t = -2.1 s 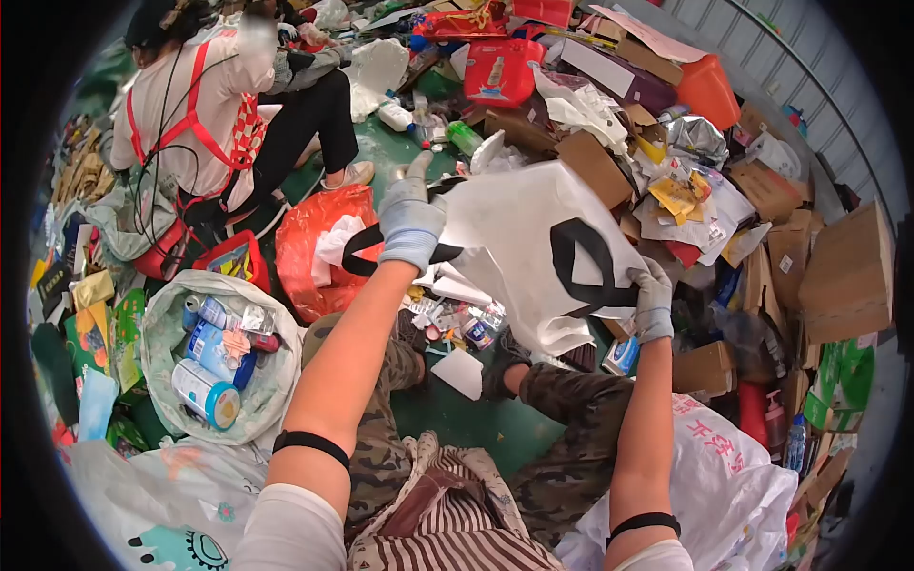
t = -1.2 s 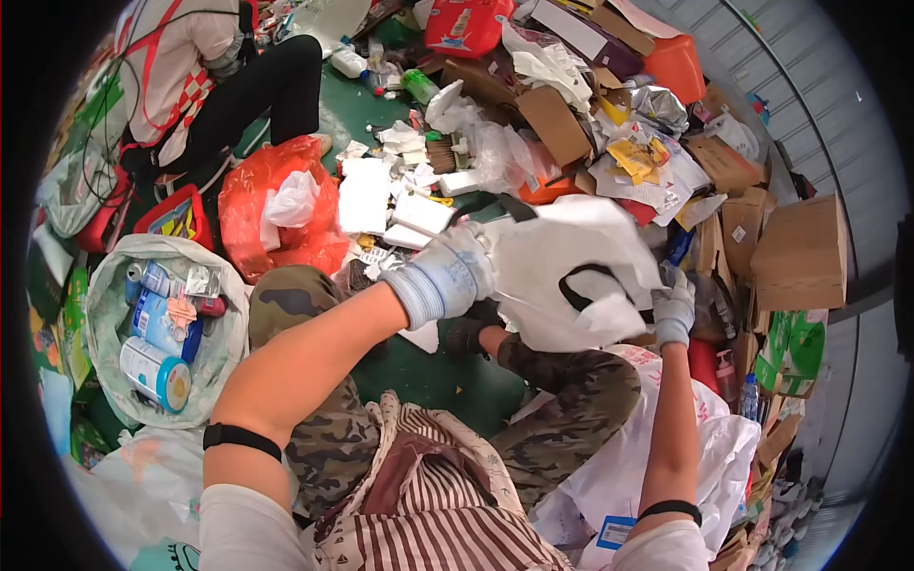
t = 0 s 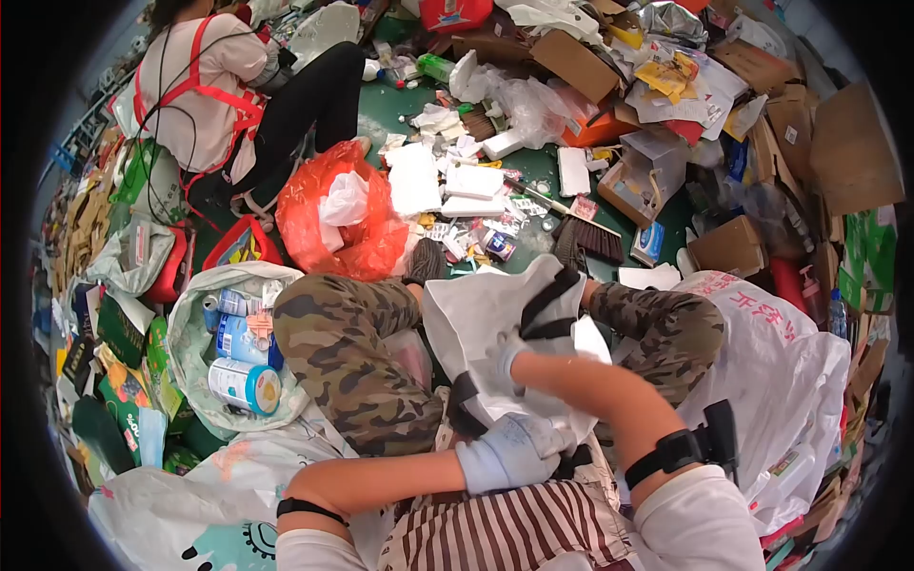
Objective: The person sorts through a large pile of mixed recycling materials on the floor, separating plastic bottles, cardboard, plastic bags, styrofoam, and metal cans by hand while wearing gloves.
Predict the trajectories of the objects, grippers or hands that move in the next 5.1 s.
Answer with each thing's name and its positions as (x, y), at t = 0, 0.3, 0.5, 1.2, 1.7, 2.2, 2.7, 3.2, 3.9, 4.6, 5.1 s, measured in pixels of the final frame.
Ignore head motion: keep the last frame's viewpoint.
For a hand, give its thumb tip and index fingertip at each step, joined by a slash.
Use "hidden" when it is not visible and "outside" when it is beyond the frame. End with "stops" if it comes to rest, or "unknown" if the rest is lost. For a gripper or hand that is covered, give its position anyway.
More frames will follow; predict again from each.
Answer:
white tote bag with black handles: (507, 335) (509, 327) (531, 354) (470, 239) (470, 227) (481, 245) (471, 247) (482, 218) (503, 220) (502, 231) (486, 261)
small styrofoam slabs: (474, 190) (474, 190) (474, 190) (462, 187) (457, 124) (552, 280) (475, 234) hidden hidden hidden hidden
large styrofoam slab: (413, 180) (413, 180) (413, 180) (413, 180) (413, 180) (413, 180) (395, 160) (439, 139) (540, 106) (453, 151) (573, 270)
left hand: (550, 459)/(565, 443) (465, 407)/(478, 388) (482, 412)/(487, 408) (497, 284)/(496, 285) (501, 261)/(502, 261) (508, 279)/(509, 284) (489, 273)/(486, 276) (494, 263)/(492, 267) (511, 281)/(512, 281) (503, 291)/(506, 291) (519, 294)/(521, 299)
right hand: (514, 384)/(493, 361) (531, 399)/(500, 379) (550, 367)/(527, 348) (469, 213)/(458, 175) (474, 135)/(469, 129) (552, 262)/(540, 255) (400, 182)/(399, 150) (449, 129)/(444, 105) (559, 112)/(549, 79) (487, 137)/(472, 113) (589, 245)/(573, 234)

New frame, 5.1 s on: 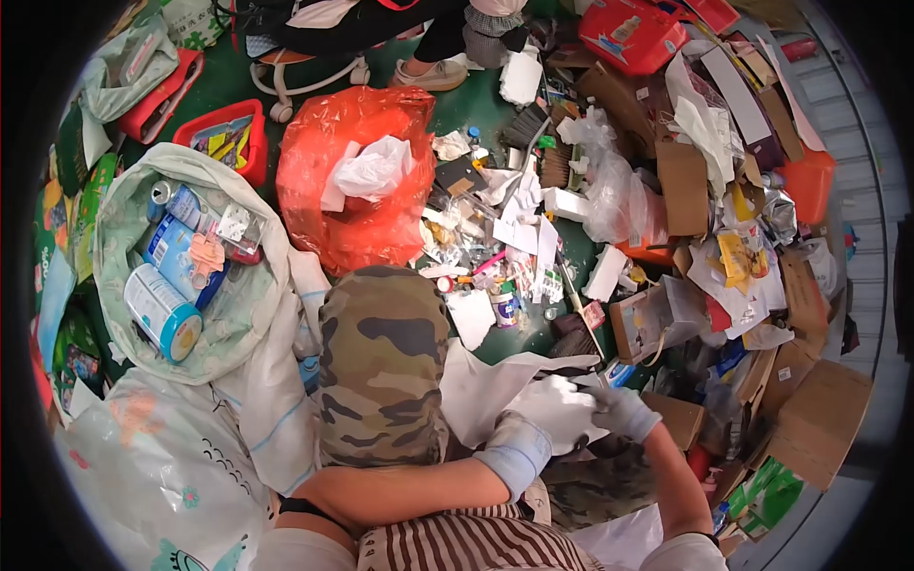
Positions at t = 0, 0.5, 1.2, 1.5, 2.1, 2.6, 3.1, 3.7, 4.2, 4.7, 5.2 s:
white tote bag with black handles: (507, 393) (541, 391) (513, 341) (518, 346) (520, 357) (508, 352) (505, 344) (505, 338) stops
large styrofoam slab: (560, 407) (531, 420) hidden hidden hidden hidden hidden hidden hidden hidden hidden
white paper sheets: (516, 234) (516, 234) (539, 198) (584, 216) (544, 247) (500, 405) (488, 328) (488, 328) hidden hidden hidden
clear plastic packaging piece: hidden hidden (464, 201) (464, 201) (464, 201) (464, 201) hidden hidden hidden (441, 212) (450, 227)
left hand: (523, 455)/(519, 454) (516, 463)/(514, 461) (497, 357)/(496, 357) (493, 358)/(491, 359) (483, 363)/(481, 363) (470, 361)/(469, 362) (461, 346)/(461, 348) (459, 339)/(457, 341) (459, 341)/(457, 343) (456, 336)/(455, 338) (457, 334)/(455, 336)
right hand: (594, 413)/(588, 391) (540, 451)/(541, 437) (525, 232)/(537, 205) (582, 239)/(589, 232) (554, 273)/(558, 264) (513, 401)/(502, 393) (465, 218)/(462, 179) (471, 180)/(478, 173) (535, 368)/(514, 350) (430, 206)/(436, 195) (465, 212)/(461, 212)

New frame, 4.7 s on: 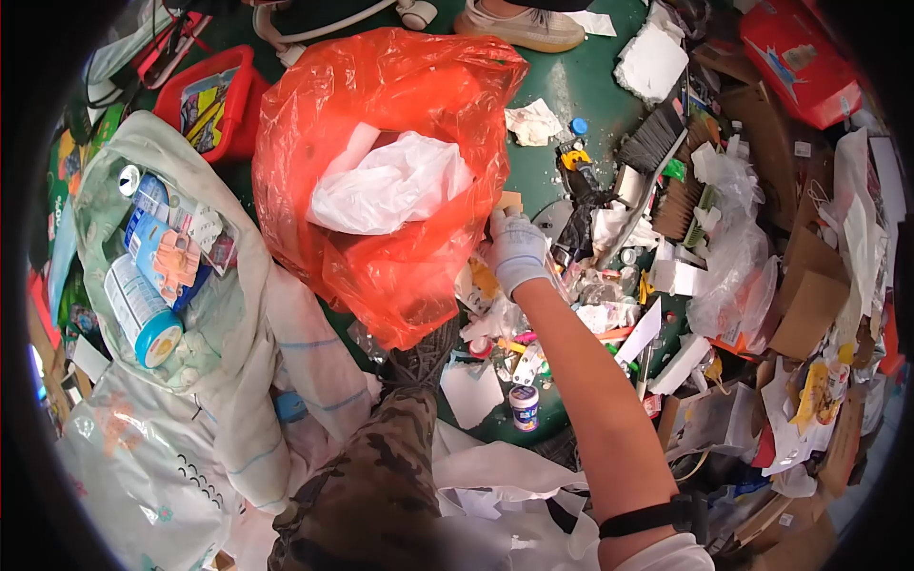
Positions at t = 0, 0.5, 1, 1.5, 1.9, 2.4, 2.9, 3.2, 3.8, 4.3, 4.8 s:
white tote bag with black handles: (507, 507) (515, 508) (517, 504) (524, 523) (529, 528) (534, 534) (540, 540) (512, 535) (535, 506) (514, 533) outside
clear plastic packaging piece: (500, 246) (506, 281) hidden hidden hidden hidden hidden hidden hidden hidden hidden
crumpled black plastic: (580, 211) (580, 211) (576, 207) hidden hidden hidden (546, 167) stops
black round disc: (554, 224) (554, 224) (554, 247) (627, 256) (649, 310) (263, 364) (322, 423) (322, 423) (322, 423) hidden hidden
small white box: (678, 274) (678, 274) (678, 274) (678, 274) (678, 274) (678, 274) (678, 274) (678, 274) (674, 274) outside hidden
left hand: (453, 487)/(453, 482) (455, 485)/(454, 480) (455, 485)/(453, 481) (454, 489)/(453, 484) (275, 467)/(279, 463) (253, 446)/(257, 445) (259, 459)/(262, 457) (344, 476)/(345, 473) (482, 483)/(477, 481) outside outside
right hand: (484, 237)/(499, 220) (533, 274)/(528, 266) (572, 253)/(576, 239) (676, 278)/(677, 267) (721, 415)/(713, 396) (237, 469)/(195, 416) (440, 361)/(433, 343) (522, 336)/(549, 276) (672, 293)/(695, 260) outside/(583, 562) (441, 511)/(458, 487)

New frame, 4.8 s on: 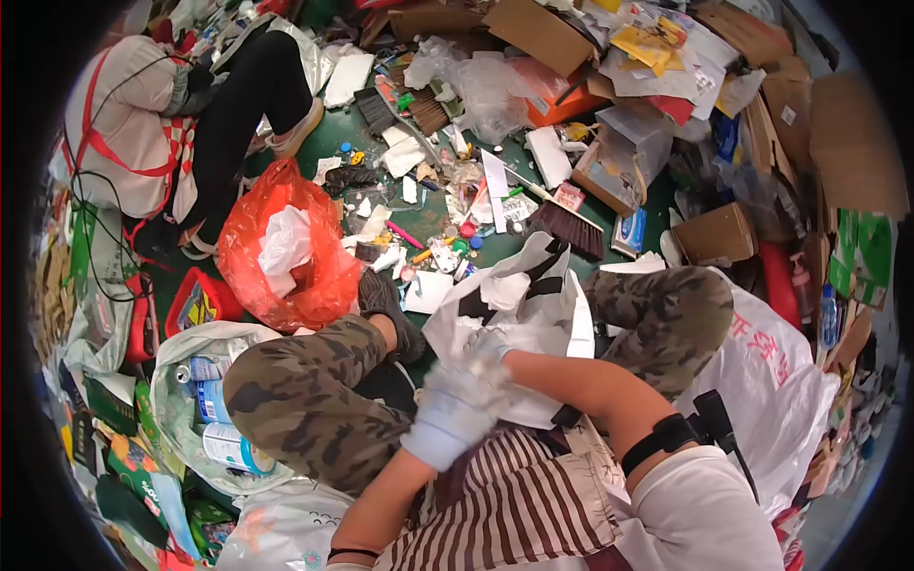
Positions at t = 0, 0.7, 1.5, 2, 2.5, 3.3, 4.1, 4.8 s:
white tote bag with black handles: (514, 321) (416, 291) (385, 163) (396, 168) (418, 144) (377, 158) (397, 142) (558, 89)
blue and white box: (630, 230) (629, 230) (627, 230) (495, 225) (393, 206) (393, 206) (393, 206) (568, 113)
clear plastic bag: (488, 93) (488, 93) (488, 93) (488, 93) (488, 93) (472, 130) (478, 166) (477, 275)
left hand: (513, 400)/(498, 376) (303, 225)/(290, 219) (280, 174)/(278, 165) (324, 159)/(318, 136) (317, 149)/(323, 151) (284, 153)/(281, 162) (308, 137)/(306, 156) (535, 85)/(521, 90)
right hand: (476, 374)/(471, 349) (680, 182)/(672, 158) (605, 231)/(639, 224) (508, 192)/(515, 141) (516, 121)/(537, 110) (513, 111)/(514, 109) (502, 192)/(496, 184) (499, 274)/(489, 264)

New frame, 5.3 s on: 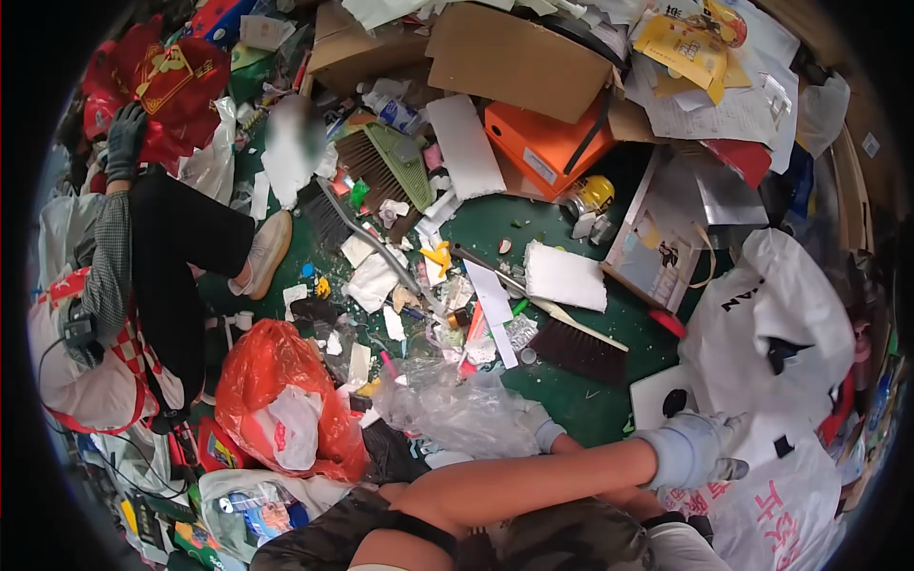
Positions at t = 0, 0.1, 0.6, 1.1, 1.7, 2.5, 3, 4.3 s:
clear plastic bag: (457, 411) (459, 409) (476, 397) (366, 482) (240, 424) (269, 313) (284, 408) (280, 411)
red plastic bag: (290, 403) (290, 403) (290, 403) (290, 403) (290, 403) (292, 409) (269, 436) (282, 429)
small purple and white bottle: (483, 425) (483, 425) (483, 425) (483, 425) (483, 425) (483, 425) hidden (418, 432)
left hand: (731, 459)/(737, 415) (701, 444)/(705, 394) (501, 409)/(479, 357) (349, 489)/(269, 402) (216, 417)/(220, 404) (314, 456)/(329, 446) (297, 492)/(300, 491) (396, 423)/(400, 417)
right hand: (511, 414)/(502, 407) (511, 410)/(502, 406) (474, 362)/(468, 355) (358, 429)/(338, 426) (229, 509)/(235, 439) (256, 317)/(264, 291) (300, 427)/(291, 425) (425, 377)/(399, 346)

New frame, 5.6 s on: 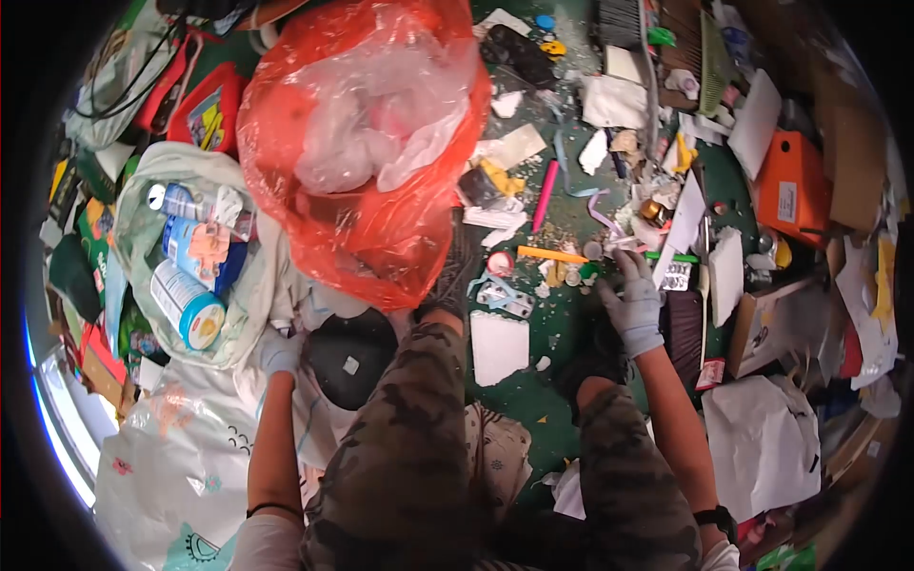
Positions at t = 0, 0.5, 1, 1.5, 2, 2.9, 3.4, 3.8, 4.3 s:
small purple and white bottle: (283, 328) (290, 336) (298, 345) (298, 345) (298, 345) (298, 345) (294, 346) (290, 348) (286, 349)
green bottle cap: (588, 270) (533, 275) (469, 281) (446, 268) (452, 270) hidden hidden hidden (309, 399)
orange plastic stick: (551, 256) (545, 254) (538, 253) (449, 258) (453, 251) (470, 252) (292, 316) (298, 345) (307, 356)
pink plastic stick: (544, 196) (544, 196) (544, 196) (544, 196) (544, 196) (483, 223) (287, 295) (307, 332) (317, 357)
red bottle cap: (500, 263) (500, 263) (500, 263) (500, 263) (562, 209) (489, 262) (292, 352) (299, 369) (304, 381)
white woven sack with blue stripes: (307, 357) (307, 357) (307, 357) (307, 357) (307, 357) (307, 357) (307, 357) (327, 375) (334, 370)
left hand: (298, 332)/(270, 325) (571, 257)/(575, 262) (477, 221)/(498, 233) (440, 223)/(473, 221) (461, 229)/(483, 234) (479, 240)/(500, 229) (282, 333)/(288, 303) (289, 358)/(275, 333) (279, 385)/(269, 383)
right hand: (602, 287)/(619, 250) (586, 281)/(593, 240) (551, 268)/(559, 239) (518, 241)/(520, 234) (550, 222)/(563, 207) (481, 279)/(486, 251) (367, 355)/(370, 337) (358, 308)/(380, 297) (295, 312)/(316, 327)

